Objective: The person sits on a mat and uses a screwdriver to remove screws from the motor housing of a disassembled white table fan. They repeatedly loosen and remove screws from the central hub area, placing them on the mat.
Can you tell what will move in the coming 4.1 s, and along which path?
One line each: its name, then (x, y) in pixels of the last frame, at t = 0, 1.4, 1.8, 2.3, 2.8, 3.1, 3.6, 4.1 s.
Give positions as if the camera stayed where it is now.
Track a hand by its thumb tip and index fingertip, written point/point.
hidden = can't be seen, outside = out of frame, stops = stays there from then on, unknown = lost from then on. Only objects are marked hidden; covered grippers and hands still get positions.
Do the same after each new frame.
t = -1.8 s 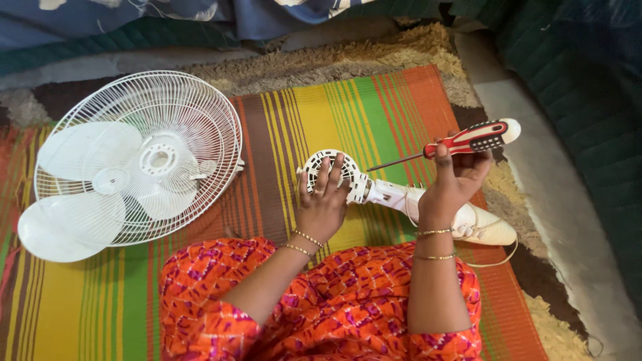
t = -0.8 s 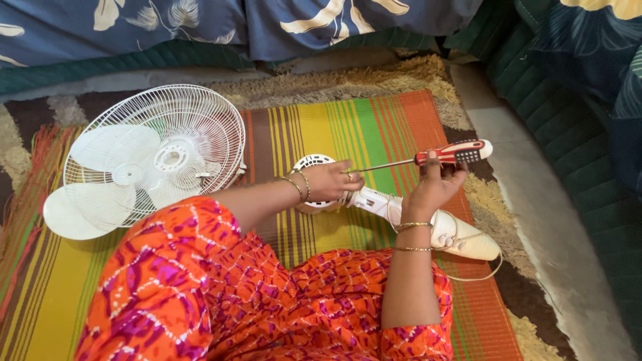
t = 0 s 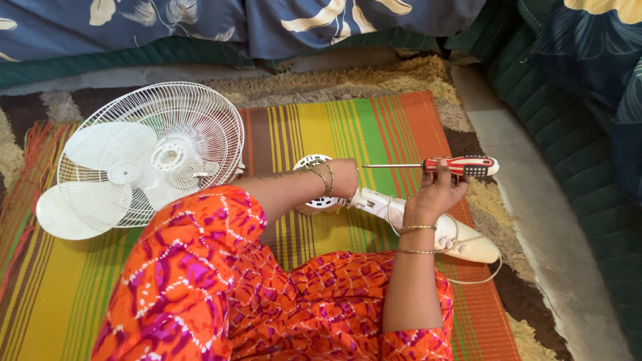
screwdriver with stars-and-stripes handle: (446, 165) (447, 168) (431, 159) (393, 160) (362, 165) stops
left hand: (336, 187)/(335, 186) (329, 182)/(335, 181) (340, 174)/(338, 172) (318, 194)/(307, 154) (319, 189)/(316, 167) stops
right hand: (443, 162)/(460, 166) (449, 166)/(465, 168) (421, 160)/(449, 145) (379, 165)/(413, 142) (349, 172)/(377, 144) stops

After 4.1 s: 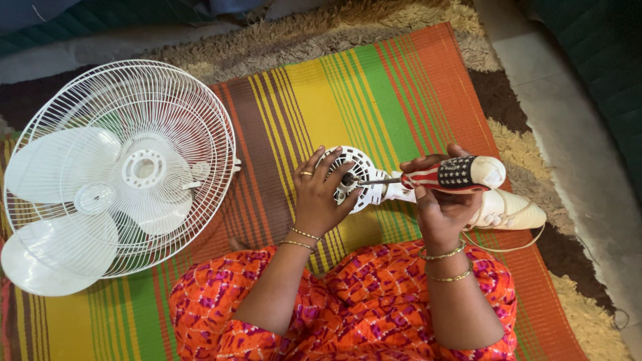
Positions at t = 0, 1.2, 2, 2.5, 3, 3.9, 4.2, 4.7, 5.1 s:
screwdriver with stars-and-stripes handle: (433, 176) (431, 165) (429, 159) (441, 160) (428, 162) (451, 163) (467, 161) (488, 151) (465, 145)
left hand: (359, 190)/(351, 166) (358, 191)/(350, 167) (358, 191)/(350, 168) (358, 191)/(351, 167) (359, 193)/(351, 169) (359, 192)/(351, 169) (359, 192)/(351, 169) (362, 198)/(342, 165) (378, 208)/(365, 190)
right hand: (417, 185)/(451, 149) (407, 178)/(479, 140) (420, 172)/(463, 133) (408, 167)/(446, 122) (392, 181)/(418, 145) (411, 169)/(433, 141) (430, 165)/(450, 139) (487, 141)/(477, 141) (479, 138)/(462, 138)

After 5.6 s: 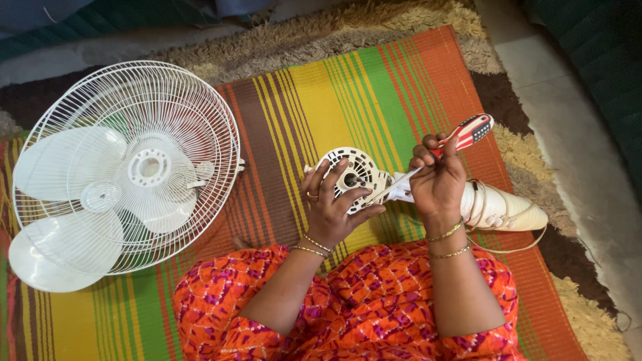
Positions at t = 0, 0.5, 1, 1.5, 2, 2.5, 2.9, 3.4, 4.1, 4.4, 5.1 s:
screwdriver with stars-and-stripes handle: (446, 146) (446, 147) (449, 146) (451, 148) (454, 145) (441, 144) (432, 144) (431, 145) (432, 144) (473, 166) (414, 186)
small metal screw: hidden hidden hidden (365, 201) (266, 159) hidden hidden hidden hidden hidden hidden
left hand: (382, 211)/(364, 194) (378, 206)/(362, 200) (375, 204)/(363, 200) (373, 202)/(364, 197) (266, 168)/(257, 165) (290, 175)/(290, 174) (285, 188)/(274, 185) (284, 186)/(272, 188) (282, 184)/(274, 185) (274, 182)/(272, 180) (299, 158)/(296, 161)
right hand: (460, 139)/(443, 141) (460, 140)/(445, 140) (467, 139)/(448, 138) (470, 140)/(452, 139) (467, 140)/(457, 133) (455, 139)/(441, 135) (447, 142)/(434, 132) (445, 141)/(433, 132) (440, 142)/(433, 133) (441, 175)/(460, 155) (377, 199)/(394, 174)

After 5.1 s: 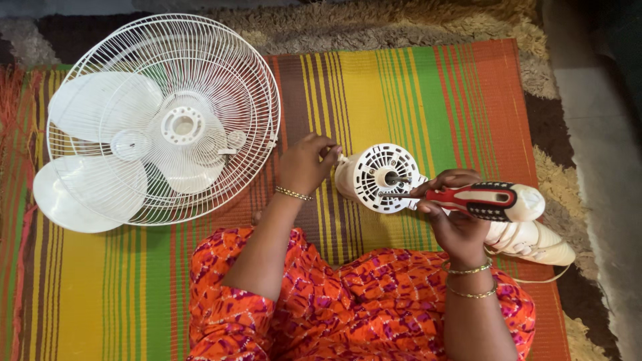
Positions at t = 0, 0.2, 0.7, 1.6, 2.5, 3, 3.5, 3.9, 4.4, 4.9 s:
screwdriver with stars-and-stripes handle: (463, 199) (462, 198) (454, 206) (438, 223) (416, 220) (426, 219) (423, 222) (389, 239) (422, 203) (433, 200)
left hand: (339, 148)/(334, 150) (354, 150)/(347, 147) (385, 202)/(396, 179) (403, 209)/(399, 203) (392, 207)/(394, 200) (394, 203)/(397, 199) (390, 205)/(395, 199) (373, 184)/(386, 181) (389, 196)/(397, 187) (394, 202)/(391, 192)
right hand: (420, 204)/(446, 182) (420, 205)/(444, 181) (412, 217)/(419, 199) (504, 221)/(475, 219) (438, 223)/(462, 195) (455, 203)/(485, 198) (436, 215)/(478, 213) (403, 270)/(399, 258) (397, 203)/(447, 177) (406, 192)/(466, 158)

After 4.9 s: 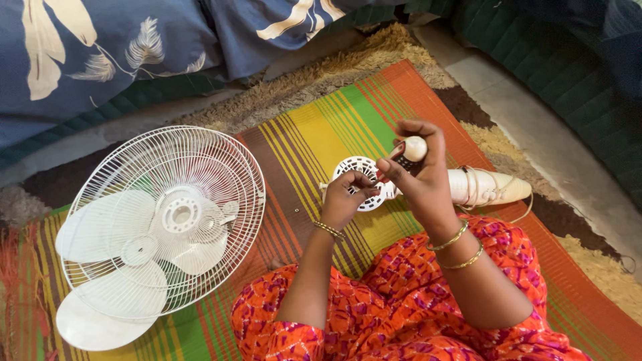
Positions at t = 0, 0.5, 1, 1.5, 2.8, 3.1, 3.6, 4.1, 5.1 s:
screwdriver with stars-and-stripes handle: (399, 160) (406, 159) (407, 169) (403, 174) (405, 167) (405, 167) (401, 170) (405, 173) (393, 172)
left hand: (376, 193)/(370, 186) (384, 195)/(371, 187) (376, 201)/(376, 194) (377, 205)/(379, 196) (381, 201)/(372, 197) (375, 198)/(377, 182) (370, 205)/(379, 191) (381, 201)/(378, 190) (377, 197)/(368, 194)
right hand: (379, 162)/(406, 125) (398, 169)/(439, 134) (408, 197)/(431, 143) (410, 195)/(434, 135) (406, 187)/(408, 143) (404, 181)/(410, 142) (405, 183)/(403, 144) (397, 188)/(400, 144) (391, 190)/(399, 144)

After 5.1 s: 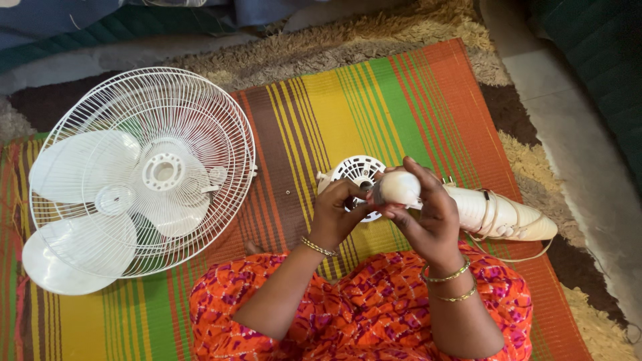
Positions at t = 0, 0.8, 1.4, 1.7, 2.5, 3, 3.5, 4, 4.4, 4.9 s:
screwdriver with stars-and-stripes handle: (391, 192) (402, 178) (438, 174) (466, 152) (421, 147) stops
left hand: (374, 205)/(366, 198) (363, 200)/(355, 185) (350, 188)/(347, 177) (341, 180)/(341, 173) (347, 183)/(343, 174) (346, 181)/(343, 175) stops
right hand: (384, 210)/(407, 161) (378, 199)/(386, 175) (412, 191)/(431, 158) (466, 159)/(464, 141) (433, 145)/(422, 140) stops

